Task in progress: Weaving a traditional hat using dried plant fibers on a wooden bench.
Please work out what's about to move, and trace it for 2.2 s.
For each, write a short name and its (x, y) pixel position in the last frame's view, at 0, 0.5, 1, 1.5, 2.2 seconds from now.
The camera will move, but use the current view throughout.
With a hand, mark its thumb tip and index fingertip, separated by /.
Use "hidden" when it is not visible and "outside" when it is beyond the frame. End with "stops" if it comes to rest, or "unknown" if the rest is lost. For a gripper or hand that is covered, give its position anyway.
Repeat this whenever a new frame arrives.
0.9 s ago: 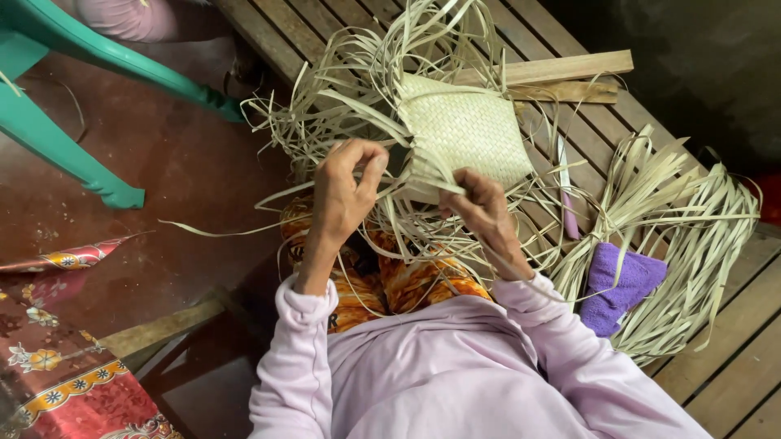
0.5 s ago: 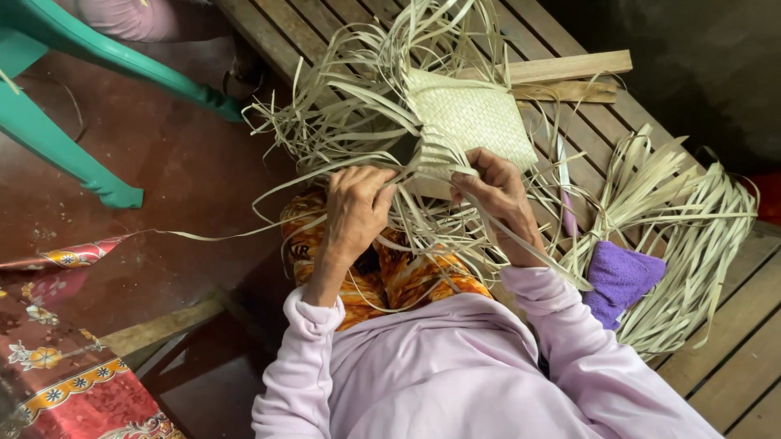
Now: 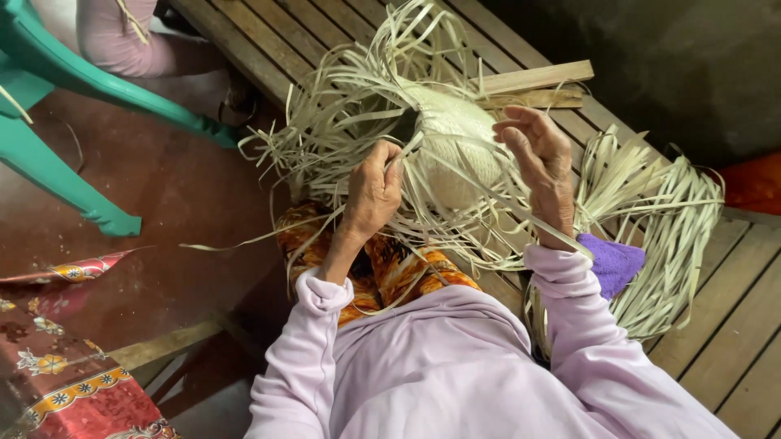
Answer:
partly woven straw hat with loose fibers: (442, 144) (455, 181) (449, 180) (448, 178) (444, 165)
left hand: (397, 163)/(401, 161) (436, 210)/(440, 212) (414, 221)/(403, 172) (399, 188)/(402, 166) (276, 170)/(262, 131)
right hand: (505, 128)/(503, 108) (464, 182)/(459, 164) (447, 191)/(443, 181) (438, 189)/(435, 180) (434, 180)/(432, 174)

